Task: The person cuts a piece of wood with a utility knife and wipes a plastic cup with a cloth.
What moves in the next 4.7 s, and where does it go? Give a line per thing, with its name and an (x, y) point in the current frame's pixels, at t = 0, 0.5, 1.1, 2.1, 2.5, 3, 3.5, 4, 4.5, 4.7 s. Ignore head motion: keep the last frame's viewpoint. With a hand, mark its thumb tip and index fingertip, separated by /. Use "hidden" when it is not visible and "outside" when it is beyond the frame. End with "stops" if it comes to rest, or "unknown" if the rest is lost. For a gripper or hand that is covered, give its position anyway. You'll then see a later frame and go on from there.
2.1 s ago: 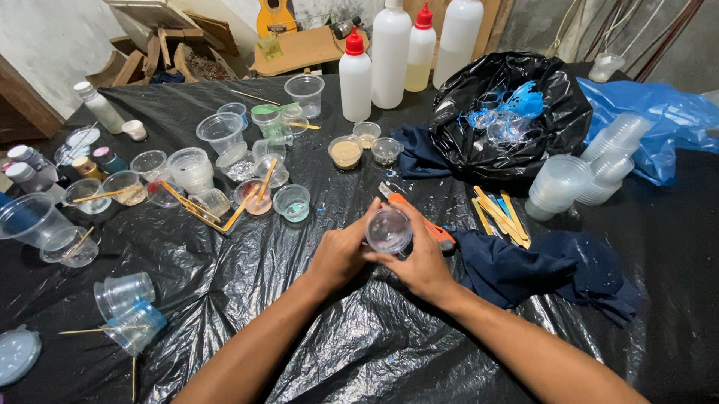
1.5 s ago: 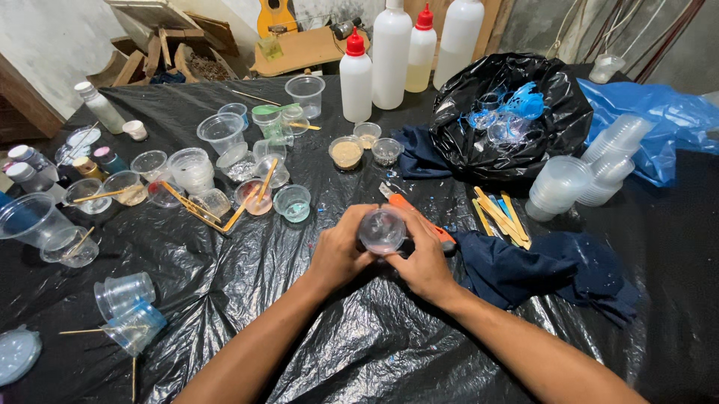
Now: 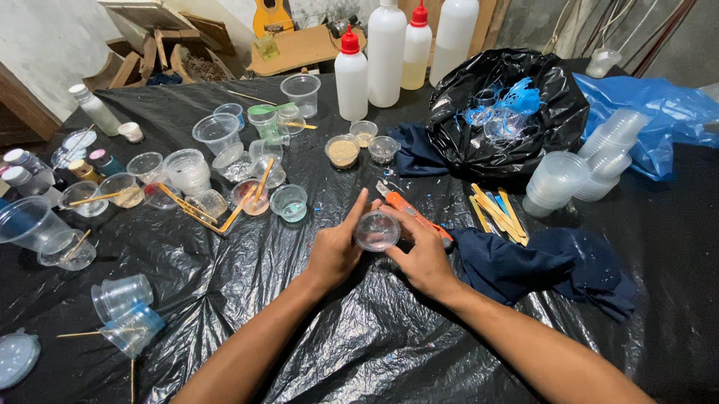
left hand: (364, 242)/(364, 190) (369, 245)/(366, 190) (366, 238)/(372, 203) (375, 250)/(365, 203) (375, 252)/(367, 206) (372, 247)/(365, 207) (368, 245)/(366, 213) (371, 238)/(371, 210) (369, 234)/(369, 201) (372, 247)/(366, 199)
right hand: (379, 247)/(379, 207) (370, 249)/(372, 220) (370, 251)/(372, 230) (365, 253)/(372, 211) (362, 260)/(364, 222) (360, 266)/(360, 231) (357, 268)/(360, 240) (360, 260)/(371, 242) (368, 249)/(366, 242) (370, 247)/(368, 240)

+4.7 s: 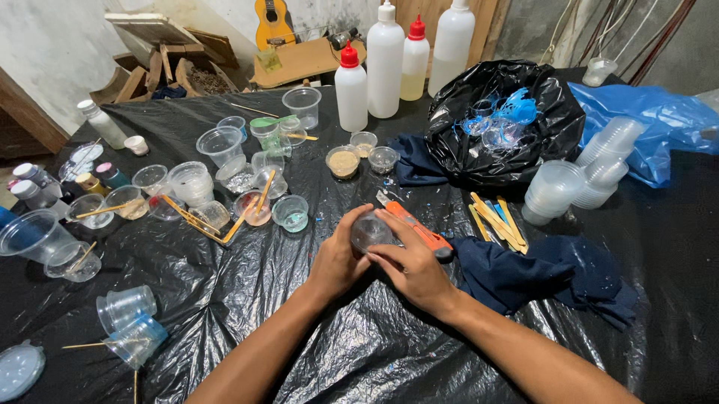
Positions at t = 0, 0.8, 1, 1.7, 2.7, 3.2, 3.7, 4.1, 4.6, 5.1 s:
clear plastic cup: (372, 233) (369, 236) (366, 232) (374, 229) (367, 225) (374, 229) (502, 92) (499, 94) (432, 121) (362, 247)
left hand: (373, 256)/(366, 208) (379, 248)/(364, 212) (383, 249)/(358, 208) (377, 244)/(368, 211) (373, 239)/(356, 207) (369, 244)/(363, 203) (376, 240)/(358, 198) (366, 236)/(367, 209) (380, 239)/(340, 189) (383, 252)/(359, 207)
right hand: (370, 256)/(368, 249) (377, 249)/(375, 245) (383, 240)/(381, 235) (397, 232)/(393, 222) (445, 138)/(455, 116) (383, 195)/(364, 222) (511, 72)/(516, 81) (490, 102)/(513, 70) (457, 95)/(424, 124) (367, 226)/(353, 234)

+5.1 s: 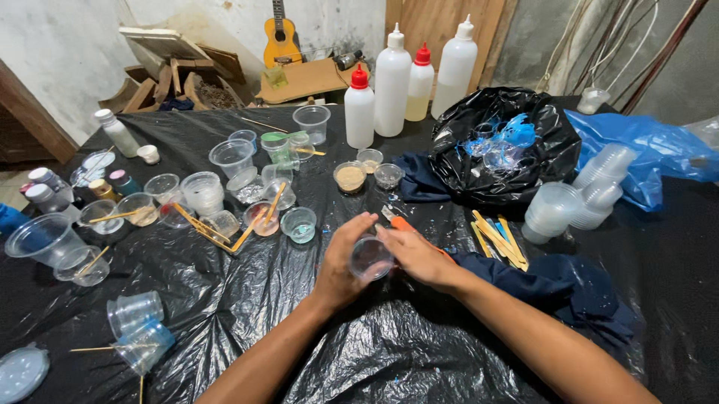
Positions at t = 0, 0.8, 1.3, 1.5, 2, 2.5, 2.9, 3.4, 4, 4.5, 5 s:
left hand: (393, 264)/(371, 220) (386, 261)/(369, 230) (386, 258)/(377, 234) (384, 259)/(377, 235) (384, 259)/(374, 232) (385, 256)/(374, 232) (386, 258)/(374, 233) (389, 259)/(372, 232) (390, 259)/(368, 228) (396, 264)/(371, 232) (401, 266)/(379, 243)
right hand: (377, 238)/(362, 246) (398, 242)/(385, 233) (394, 254)/(387, 245) (390, 255)/(383, 246) (387, 262)/(390, 248) (388, 262)/(389, 249) (391, 262)/(396, 243) (392, 251)/(392, 244) (403, 239)/(399, 243) (413, 228)/(401, 241) (419, 228)/(411, 238)

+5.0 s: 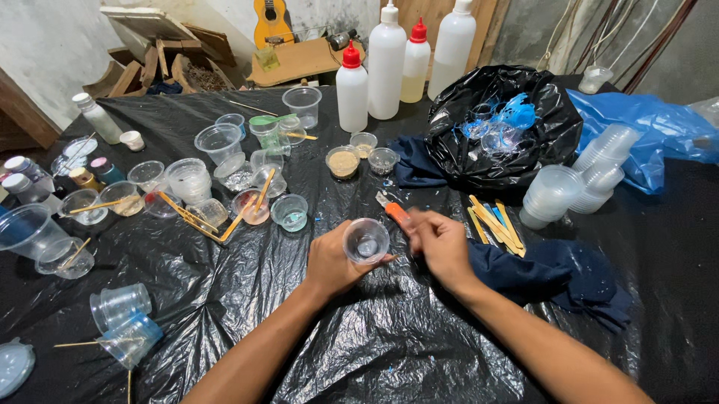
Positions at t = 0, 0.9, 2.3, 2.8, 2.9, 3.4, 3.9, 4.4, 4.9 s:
clear plastic cup: (366, 241) (365, 237) (372, 240) (374, 242) (376, 243) (379, 242) (376, 232) stops
left hand: (394, 256)/(372, 232) (368, 243)/(359, 216) (385, 261)/(370, 215) (378, 255)/(362, 228) (379, 254)/(365, 225) (388, 268)/(377, 211) (387, 254)/(372, 201) (392, 263)/(376, 206) (393, 263)/(369, 208)
right hand: (413, 216)/(405, 227) (376, 263)/(372, 248) (372, 267)/(370, 255) (374, 264)/(387, 213) (378, 263)/(387, 218) (380, 258)/(384, 222) (387, 248)/(386, 209) (392, 233)/(383, 212) (395, 234)/(397, 213)

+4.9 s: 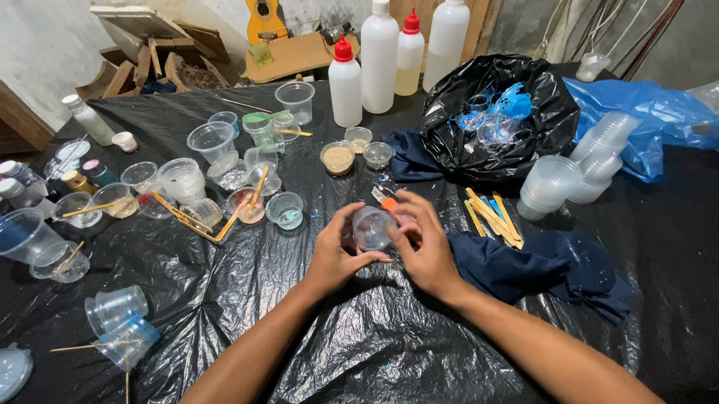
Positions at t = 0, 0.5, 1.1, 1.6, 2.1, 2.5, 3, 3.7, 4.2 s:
clear plastic cup: (374, 230) (372, 234) (371, 234) (371, 234) (370, 232) (372, 233) (371, 233) (378, 241) (500, 107)
right hand: (390, 230)/(392, 209) (370, 251)/(371, 223) (365, 260)/(369, 227) (366, 260)/(367, 232) (364, 257)/(366, 227) (364, 256)/(366, 231) (387, 249)/(377, 232) (401, 210)/(370, 218) (506, 93)/(513, 106)

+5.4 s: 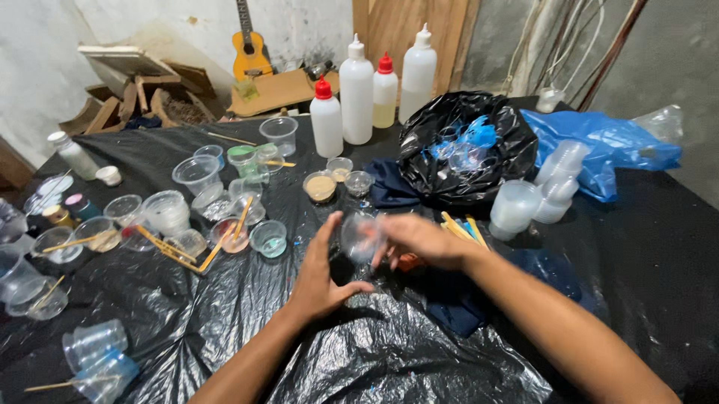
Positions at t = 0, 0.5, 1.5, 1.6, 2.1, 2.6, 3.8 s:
clear plastic cup: (363, 238) (349, 261) (326, 261) (329, 266) hidden hidden hidden
dark blue cloth: (461, 303) (455, 293) (315, 251) (317, 257) (351, 320) (356, 321) (329, 259)
left hand: (376, 290)/(335, 215) (365, 274)/(351, 242) (340, 267)/(334, 241) (338, 264)/(333, 245) (343, 258)/(346, 250) (347, 265)/(355, 253) (351, 273)/(340, 253)
right hand: (381, 223)/(365, 240) (444, 276)/(462, 261) (322, 315)/(329, 269) (329, 324)/(334, 280) (336, 306)/(339, 294) (352, 293)/(356, 292) (330, 304)/(331, 258)

